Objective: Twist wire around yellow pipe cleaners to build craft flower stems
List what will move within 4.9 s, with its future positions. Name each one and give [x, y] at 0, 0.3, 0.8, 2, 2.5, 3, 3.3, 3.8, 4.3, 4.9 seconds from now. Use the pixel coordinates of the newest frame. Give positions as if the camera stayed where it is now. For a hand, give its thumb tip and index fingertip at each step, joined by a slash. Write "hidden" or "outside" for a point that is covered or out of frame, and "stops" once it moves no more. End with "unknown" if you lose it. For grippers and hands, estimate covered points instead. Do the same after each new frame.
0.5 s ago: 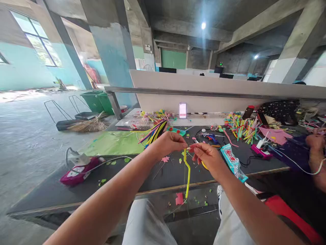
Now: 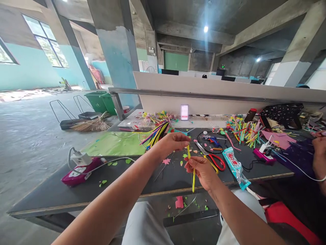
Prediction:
yellow pipe cleaner with thin wire: [193, 168] [196, 154] [196, 151] [193, 154] [193, 158] [195, 162] [195, 161] [196, 162] [197, 163] [191, 168]
left hand: [190, 143]/[190, 141] [183, 139]/[185, 137] [189, 144]/[187, 135] [179, 138]/[188, 138] [189, 141]/[191, 139] [191, 141]/[189, 145] [191, 140]/[193, 141] [192, 137]/[192, 141] [191, 141]/[191, 143] [193, 141]/[190, 143]
right hand: [190, 159]/[186, 160] [193, 145]/[190, 146] [194, 142]/[193, 143] [192, 147]/[190, 148] [189, 150]/[187, 153] [190, 151]/[188, 155] [190, 151]/[187, 155] [191, 151]/[189, 155] [192, 152]/[189, 155] [199, 148]/[195, 146]

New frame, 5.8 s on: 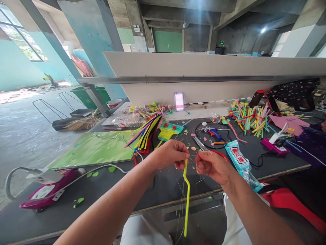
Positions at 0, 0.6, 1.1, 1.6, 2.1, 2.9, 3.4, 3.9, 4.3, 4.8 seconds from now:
yellow pipe cleaner with thin wire: [188, 195] [186, 193] [193, 195] [193, 187] [197, 187] [197, 187] [196, 186] [195, 186] [195, 186] [193, 178]
left hand: [193, 156]/[189, 159] [189, 155]/[185, 157] [190, 154]/[187, 155] [194, 151]/[189, 156] [184, 152]/[188, 149] [184, 151]/[190, 152] [179, 151]/[182, 149] [177, 150]/[180, 151] [177, 149]/[180, 151] [180, 158]/[187, 160]
right hand: [200, 152]/[197, 161] [198, 153]/[198, 155] [200, 151]/[199, 155] [188, 162]/[187, 163] [191, 159]/[191, 159] [192, 159]/[193, 160] [191, 158]/[192, 159] [191, 159]/[192, 159] [191, 159]/[193, 159] [194, 156]/[195, 155]

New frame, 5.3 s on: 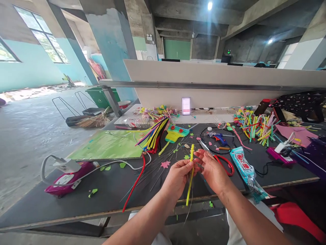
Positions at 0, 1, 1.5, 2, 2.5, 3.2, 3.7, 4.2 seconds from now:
left hand: [194, 163]/[195, 164] [194, 157]/[197, 159] [192, 156]/[193, 157] [193, 163]/[194, 159] [195, 165]/[195, 166] [193, 173]/[196, 168] [193, 177]/[198, 174] [193, 176]/[197, 176]
right hand: [205, 154]/[200, 151] [197, 157]/[196, 161] [197, 157]/[196, 160] [201, 157]/[200, 162] [201, 158]/[201, 164] [198, 161]/[197, 165] [199, 160]/[199, 168] [201, 159]/[200, 166]

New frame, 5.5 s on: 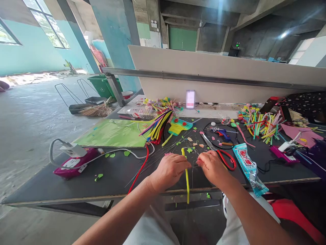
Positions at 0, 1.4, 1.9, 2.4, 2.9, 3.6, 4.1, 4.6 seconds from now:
yellow pipe cleaner with thin wire: [187, 175] [190, 176] [199, 169] [202, 162] [202, 162] [202, 163] [210, 157] [212, 156]
left hand: [184, 167]/[191, 168] [188, 157]/[190, 158] [199, 156]/[197, 159] [201, 149]/[198, 152] [203, 156]/[201, 151] [202, 156]/[204, 148] [198, 140]/[199, 136] [202, 146]/[204, 147]
right hand: [198, 160]/[200, 166] [199, 157]/[201, 165] [207, 149]/[205, 157] [202, 151]/[203, 152] [204, 151]/[204, 153] [201, 155]/[201, 153] [210, 150]/[210, 151] [211, 147]/[211, 148]

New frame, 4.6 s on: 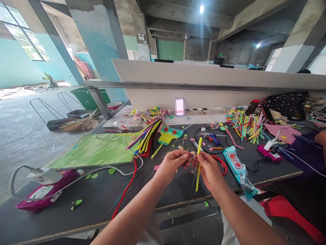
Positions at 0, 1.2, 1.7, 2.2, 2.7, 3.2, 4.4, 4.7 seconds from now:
yellow pipe cleaner with thin wire: [199, 165] [196, 173] [193, 173] [190, 174] [191, 176] [190, 174] stops
left hand: [189, 155]/[191, 156] [189, 169]/[192, 165] [183, 165]/[186, 163] [181, 169]/[184, 168] [183, 168]/[185, 168] [182, 164]/[186, 159] [179, 160]/[173, 145] [187, 168]/[189, 166]
right hand: [198, 155]/[198, 156] [195, 160]/[196, 163] [193, 160]/[194, 164] [190, 161]/[192, 166] [190, 163]/[191, 167] [189, 163]/[189, 164] [190, 163]/[191, 161] [190, 165]/[191, 162]

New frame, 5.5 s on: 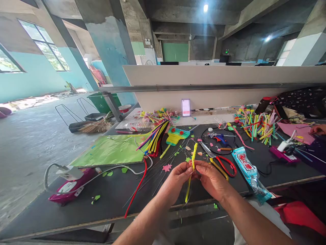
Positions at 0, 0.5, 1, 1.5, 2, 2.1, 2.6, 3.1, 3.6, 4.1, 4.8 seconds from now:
yellow pipe cleaner with thin wire: [192, 172] [191, 175] [198, 185] [194, 190] [191, 190] [189, 190] [179, 193] [181, 195] [182, 232] [197, 224] outside
left hand: [194, 168]/[196, 169] [190, 172]/[190, 177] [197, 188]/[196, 192] [188, 191]/[191, 200] [186, 194]/[192, 192] [184, 193]/[191, 194] [187, 190]/[185, 198] [189, 197]/[186, 198] [193, 220]/[191, 212] [194, 231]/[197, 237] outside
right hand: [197, 167]/[193, 163] [214, 167]/[212, 173] [196, 182]/[197, 185] [193, 184]/[197, 189] [190, 182]/[194, 188] [191, 183]/[193, 190] [189, 192]/[190, 195] [193, 188]/[194, 190] [189, 207]/[190, 213] [205, 228]/[204, 232] outside

